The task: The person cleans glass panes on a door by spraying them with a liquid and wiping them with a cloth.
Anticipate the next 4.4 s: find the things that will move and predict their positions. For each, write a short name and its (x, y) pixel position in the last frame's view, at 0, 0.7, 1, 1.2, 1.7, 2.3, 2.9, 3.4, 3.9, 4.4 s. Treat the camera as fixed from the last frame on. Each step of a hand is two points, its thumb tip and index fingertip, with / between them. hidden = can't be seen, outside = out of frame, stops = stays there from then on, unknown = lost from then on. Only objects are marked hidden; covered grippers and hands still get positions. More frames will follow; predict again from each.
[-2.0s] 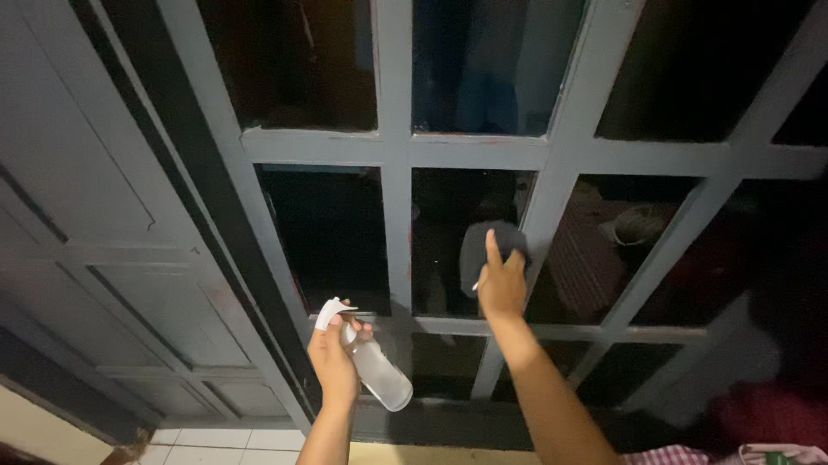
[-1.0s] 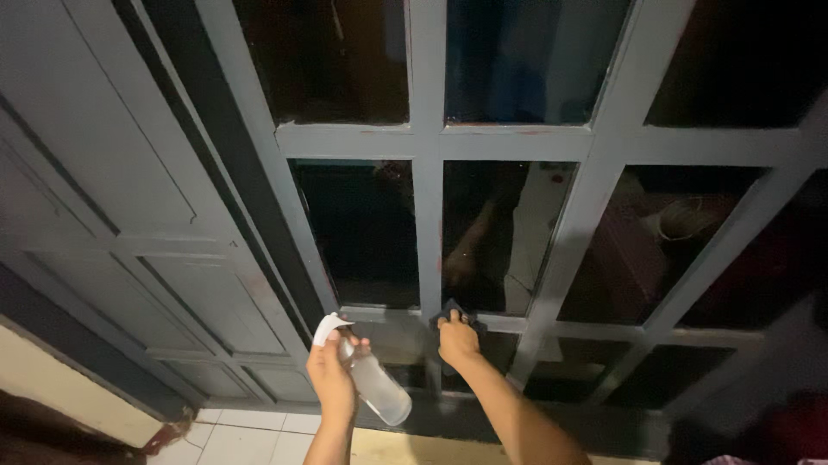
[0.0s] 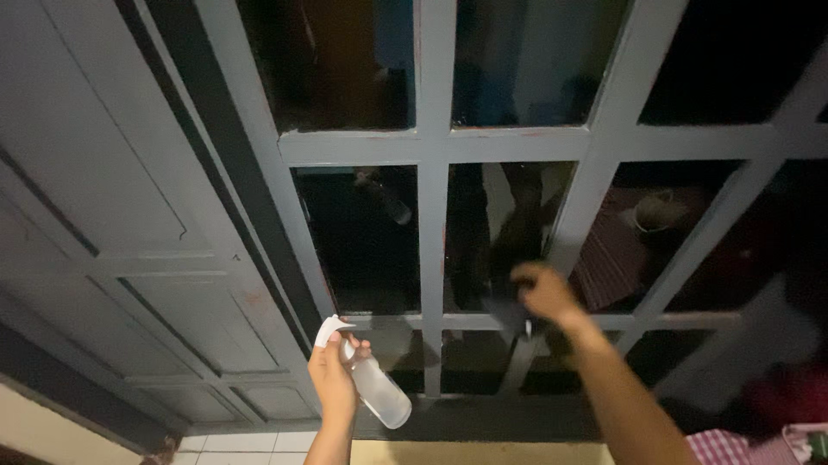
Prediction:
clear spray bottle with white trigger: (370, 380) (371, 388) (392, 389) (412, 390) (414, 390) (405, 397) (409, 394) (401, 391) (408, 388) (407, 388)
dark gray cloth: (515, 301) (486, 281) (504, 300) (516, 202) (486, 235) (494, 287) (487, 264) (506, 286) (527, 228) (506, 322)
left hand: (335, 334)/(347, 323) (336, 340)/(348, 329) (355, 344)/(365, 332) (371, 345)/(380, 332) (369, 350)/(378, 337) (361, 357)/(370, 344) (367, 352)/(378, 343) stops
right hand: (525, 291)/(515, 276) (488, 291)/(473, 270) (507, 295)/(492, 281) (515, 215)/(508, 187) (479, 246)/(462, 226) (500, 292)/(479, 280) (491, 271)/(472, 253) (512, 291)/(496, 279) (524, 244)/(525, 212) (506, 331)/(508, 306)

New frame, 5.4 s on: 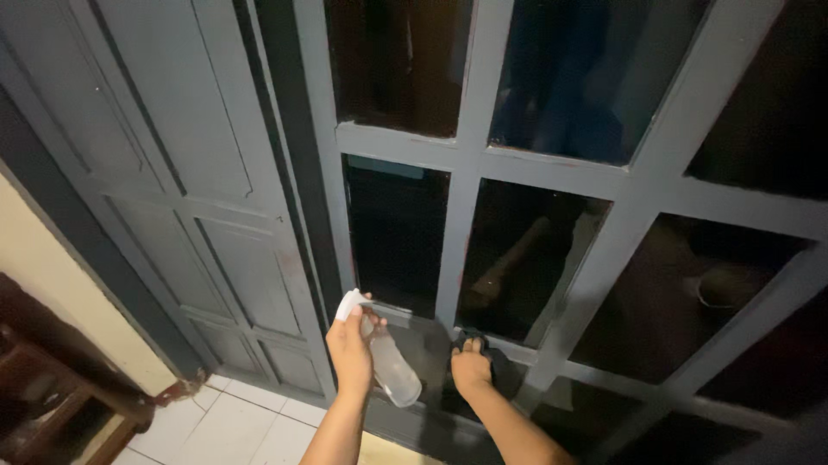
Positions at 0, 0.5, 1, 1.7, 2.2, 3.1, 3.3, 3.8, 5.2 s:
clear spray bottle with white trigger: (384, 358) (386, 344) (381, 343) (363, 383) (352, 384) (335, 385) (334, 381) (330, 380) (338, 378)
dark gray cloth: (471, 347) (483, 349) (486, 350) (474, 349) (478, 187) (466, 242) (470, 203) (415, 198) (445, 242)
left hand: (356, 307)/(370, 297) (394, 280)/(385, 280) (394, 286)/(381, 284) (375, 329)/(365, 327) (357, 329)/(351, 326) (339, 329)/(334, 328) (339, 327)/(335, 327) (334, 325)/(329, 325) (340, 324)/(337, 325)
right hand: (459, 360)/(458, 350) (471, 362)/(472, 353) (475, 364)/(474, 355) (469, 350)/(468, 330) (468, 207)/(468, 172) (471, 258)/(452, 233) (469, 216)/(454, 187) (410, 214)/(393, 181) (451, 254)/(430, 228)

